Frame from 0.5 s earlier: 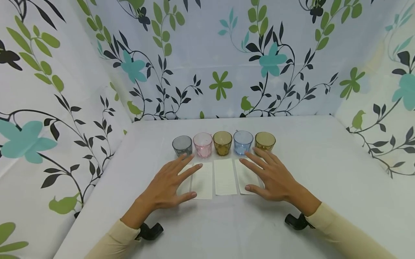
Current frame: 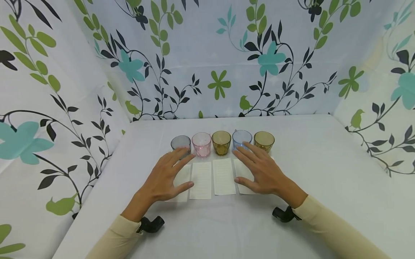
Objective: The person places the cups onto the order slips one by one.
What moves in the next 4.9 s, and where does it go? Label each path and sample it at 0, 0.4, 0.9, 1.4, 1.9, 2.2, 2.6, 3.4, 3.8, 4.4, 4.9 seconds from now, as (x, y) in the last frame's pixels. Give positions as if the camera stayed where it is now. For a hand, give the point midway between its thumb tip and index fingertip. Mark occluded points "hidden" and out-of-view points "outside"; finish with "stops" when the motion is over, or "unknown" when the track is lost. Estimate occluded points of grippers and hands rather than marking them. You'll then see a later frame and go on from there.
gray glass cup: (181, 144) (181, 144) (181, 144) (181, 144) (181, 144) (181, 144) (181, 144) (181, 144) (180, 147) (177, 149) (177, 153)
left hand: (191, 169) (187, 159) (183, 152) (178, 146) (173, 141) (170, 138) (168, 136) (169, 137) (167, 137) (164, 139) (163, 143)
right hand: (230, 165) (220, 156) (207, 152) (196, 147) (186, 143) (180, 143) (178, 142) (177, 143) (177, 143) (173, 146) (173, 150)

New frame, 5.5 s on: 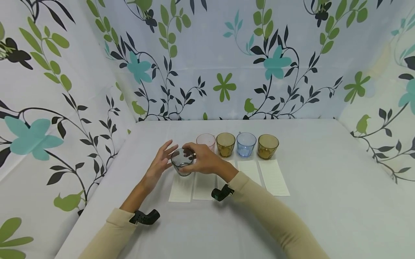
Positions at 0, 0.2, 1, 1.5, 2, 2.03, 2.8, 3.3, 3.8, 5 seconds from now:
gray glass cup: (183, 162) (182, 166) (181, 174) stops
left hand: (167, 149) (167, 153) (167, 159) (172, 162) (179, 164) (179, 164) (186, 165) (186, 166) stops
right hand: (178, 159) (177, 162) (176, 170) (180, 168) (192, 157) (192, 156) (202, 144) stops

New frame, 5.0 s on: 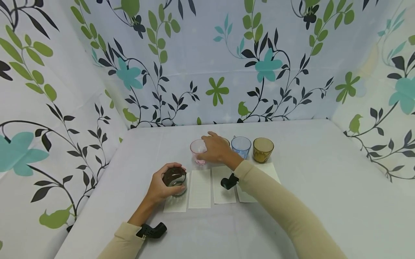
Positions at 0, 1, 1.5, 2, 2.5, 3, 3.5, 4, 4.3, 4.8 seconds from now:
pink glass cup: (199, 151) (199, 150) (199, 150) (198, 153) (199, 163) (196, 170) (197, 177) stops
right hand: (196, 147) (196, 145) (197, 147) (196, 150) (195, 159) (193, 166) (193, 173) (193, 175) stops

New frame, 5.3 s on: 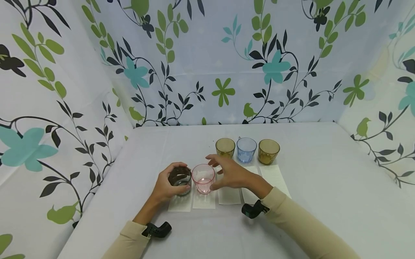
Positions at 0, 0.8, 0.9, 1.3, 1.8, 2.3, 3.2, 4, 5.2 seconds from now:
right hand: (204, 172) (214, 151) (214, 148) (217, 143) (219, 144) (219, 143) (219, 146) (216, 143) (215, 147)

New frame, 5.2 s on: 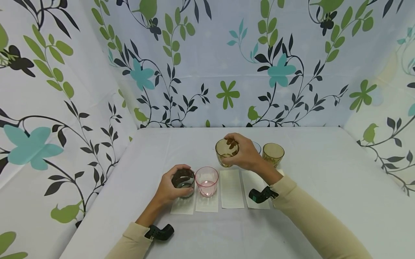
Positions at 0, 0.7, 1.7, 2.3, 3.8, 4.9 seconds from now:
amber glass cup: (227, 153) (228, 164) (230, 176) stops
right hand: (219, 149) (221, 160) (223, 173) (224, 175) (234, 147) (244, 146)

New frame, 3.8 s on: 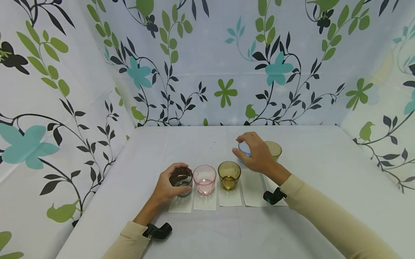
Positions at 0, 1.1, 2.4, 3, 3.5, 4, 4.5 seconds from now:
blue glass cup: (245, 150) (245, 150) (244, 150) (242, 145) (244, 146) (249, 150) (254, 160)
right hand: (231, 145) (241, 144) (240, 146) (238, 139) (240, 139) (244, 144) (246, 155)

